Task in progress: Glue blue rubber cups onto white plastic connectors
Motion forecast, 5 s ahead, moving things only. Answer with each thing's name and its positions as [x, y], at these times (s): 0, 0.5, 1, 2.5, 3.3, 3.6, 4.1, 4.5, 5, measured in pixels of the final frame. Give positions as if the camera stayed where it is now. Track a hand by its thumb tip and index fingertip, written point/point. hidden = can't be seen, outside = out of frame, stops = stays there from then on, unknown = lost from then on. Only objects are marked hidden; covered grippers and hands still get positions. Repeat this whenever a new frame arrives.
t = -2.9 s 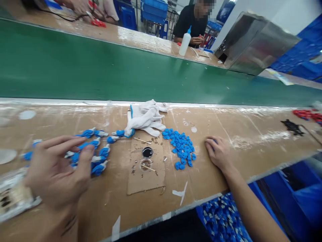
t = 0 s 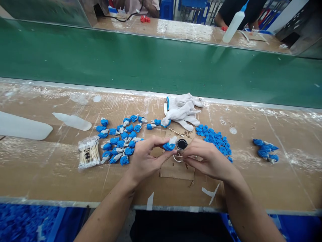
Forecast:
wooden cotton swab: [179, 157] [184, 159] [184, 159] [184, 159] [184, 159] [183, 159] [184, 156] [189, 153] [192, 152]
blue and white plastic connector: [170, 145] [152, 128] [158, 130] [183, 159] [234, 146] [247, 142] stops
blue and white plastic connector: hidden hidden hidden hidden hidden hidden hidden [152, 138] [165, 142]
blue rubber cup: hidden hidden [210, 145] [186, 158] hidden hidden hidden hidden hidden
left hand: [174, 153]/[170, 141] [153, 134]/[150, 117] [157, 133]/[156, 125] [181, 167]/[180, 154] [142, 150]/[147, 145] [147, 145]/[149, 140] [146, 136]/[149, 138] [156, 133]/[156, 130] [169, 148]/[169, 139]
right hand: [186, 158]/[184, 161] [240, 151]/[240, 149] [211, 147]/[208, 150] [176, 176]/[173, 146] [234, 145]/[239, 139] [190, 160]/[189, 161] [194, 154]/[195, 158] [202, 147]/[205, 149] [204, 146]/[207, 147]

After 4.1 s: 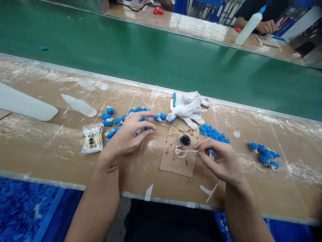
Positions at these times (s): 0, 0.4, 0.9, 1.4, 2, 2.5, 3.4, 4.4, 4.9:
wooden cotton swab: [189, 151] [194, 149] [198, 148] [202, 147] [203, 147] [209, 144] [195, 142] [196, 145] [189, 152]
blue and white plastic connector: hidden [159, 130] [171, 136] [172, 138] [167, 136] [171, 136] [180, 144] [179, 145] [161, 128]
left hand: [152, 129]/[154, 131] [164, 126]/[162, 123] [174, 142]/[175, 134] [176, 143]/[175, 137] [176, 140]/[176, 132] [173, 139]/[177, 134] [183, 150]/[180, 142] [181, 148]/[179, 143] [164, 132]/[160, 126]
right hand: [198, 151]/[199, 155] [207, 145]/[210, 147] [209, 144]/[213, 145] [212, 145]/[217, 146] [214, 144]/[219, 146] [222, 143]/[226, 147] [206, 144]/[207, 145] [210, 146]/[213, 146] [198, 154]/[196, 157]

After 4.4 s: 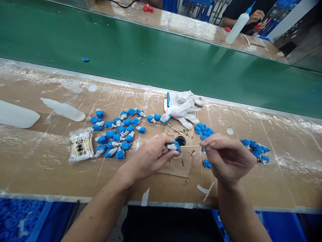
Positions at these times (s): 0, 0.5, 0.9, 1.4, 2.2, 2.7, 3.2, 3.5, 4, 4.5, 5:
wooden cotton swab: [191, 147] [184, 153] [181, 156] [181, 156] [181, 156] [181, 156] [181, 156] [181, 156] [181, 156] [174, 150] [176, 151]
blue and white plastic connector: [174, 147] [154, 130] [157, 131] [166, 137] [175, 146] [180, 153] [200, 152] [246, 150] hidden hidden hidden
blue and white plastic connector: hidden hidden hidden hidden [141, 129] [141, 129] [141, 129] [141, 129] [146, 125] [151, 127] [153, 127]
blue rubber cup: hidden hidden hidden [205, 144] [184, 149] [183, 153] [204, 153] [248, 150] hidden hidden hidden
left hand: [176, 150]/[173, 144] [158, 134]/[154, 128] [161, 135]/[159, 129] [174, 142]/[167, 133] [179, 153]/[183, 141] [180, 159]/[186, 152] [174, 161]/[182, 140] [144, 127]/[146, 122] [147, 127]/[149, 124] [157, 131]/[156, 123] [159, 132]/[153, 121]
right hand: [204, 147]/[208, 147] [193, 155]/[191, 158] [236, 150]/[236, 151] [207, 147]/[201, 146] [187, 151]/[186, 152] [182, 157]/[188, 149] [200, 160]/[201, 143] [239, 147]/[244, 147] [207, 151]/[205, 154] [182, 152]/[177, 155] [179, 152]/[178, 158]

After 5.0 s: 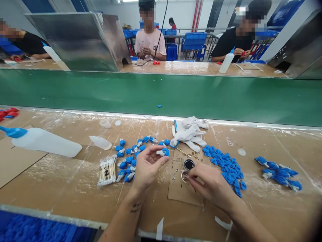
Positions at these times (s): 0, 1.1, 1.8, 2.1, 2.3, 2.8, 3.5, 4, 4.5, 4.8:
wooden cotton swab: [186, 175] [190, 167] [190, 181] stops
blue and white plastic connector: [164, 153] [181, 170] [172, 162] [169, 157] [167, 156] [177, 164] [186, 179] [259, 165] hidden hidden
blue rubber cup: [159, 106] [159, 106] [159, 106] [159, 106] [180, 105] [191, 158] [187, 178] [255, 164] hidden hidden
left hand: [169, 157]/[164, 147] [186, 175]/[181, 168] [178, 165]/[172, 160] [174, 161]/[169, 157] [172, 159]/[168, 155] [184, 171]/[180, 159] [189, 185]/[190, 185] [148, 149]/[148, 142] [151, 151]/[156, 148] [146, 143]/[151, 140]
right hand: [189, 175]/[188, 181] [196, 167]/[200, 172] [207, 156]/[205, 154] [181, 104]/[182, 108] [174, 101]/[178, 107] [201, 153]/[201, 151] [187, 184]/[186, 170] [253, 170]/[252, 158] [266, 169]/[271, 163] [198, 184]/[196, 187]

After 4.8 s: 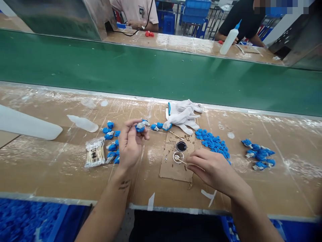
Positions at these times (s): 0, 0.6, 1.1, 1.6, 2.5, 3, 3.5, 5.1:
wooden cotton swab: [182, 161] [177, 157] [193, 147] [183, 151] [181, 160] stops
blue and white plastic connector: [141, 126] [157, 133] [173, 147] [175, 150] [164, 138] [160, 134] [168, 140] [174, 167]
blue rubber cup: hidden hidden hidden hidden hidden [214, 169] [209, 154] [177, 164]
left hand: [136, 124]/[141, 121] [163, 137]/[159, 126] [178, 153]/[173, 145] [181, 156]/[176, 148] [169, 144]/[164, 135] [160, 131]/[165, 129] [166, 141]/[169, 136] [176, 170]/[176, 161]
right hand: [188, 163]/[186, 166] [181, 155]/[182, 160] [205, 148]/[210, 155] [190, 151]/[193, 156] [207, 150]/[207, 147] [215, 169]/[210, 167] [213, 161]/[210, 161] [177, 174]/[166, 157]

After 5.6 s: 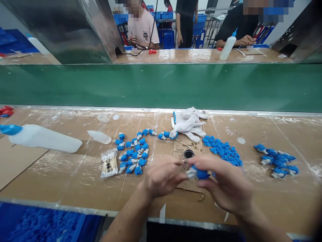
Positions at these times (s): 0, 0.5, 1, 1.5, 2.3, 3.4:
wooden cotton swab: [189, 169] [189, 169] [189, 165] [189, 160] [183, 166] [193, 172]
blue and white plastic connector: [198, 173] [270, 172] [275, 173] stops
blue and white plastic connector: hidden hidden [154, 137] [158, 142] [159, 142] [177, 156]
blue rubber cup: [202, 173] [273, 172] hidden hidden hidden hidden
left hand: [180, 171]/[178, 166] [153, 142]/[152, 137] [156, 139]/[158, 135] [163, 144]/[161, 138] [164, 144]/[163, 138] [181, 162]/[178, 152]
right hand: [200, 179]/[196, 166] [263, 170]/[268, 166] [194, 162]/[196, 161] [200, 157]/[193, 155] [191, 169]/[187, 174] [201, 171]/[201, 178]

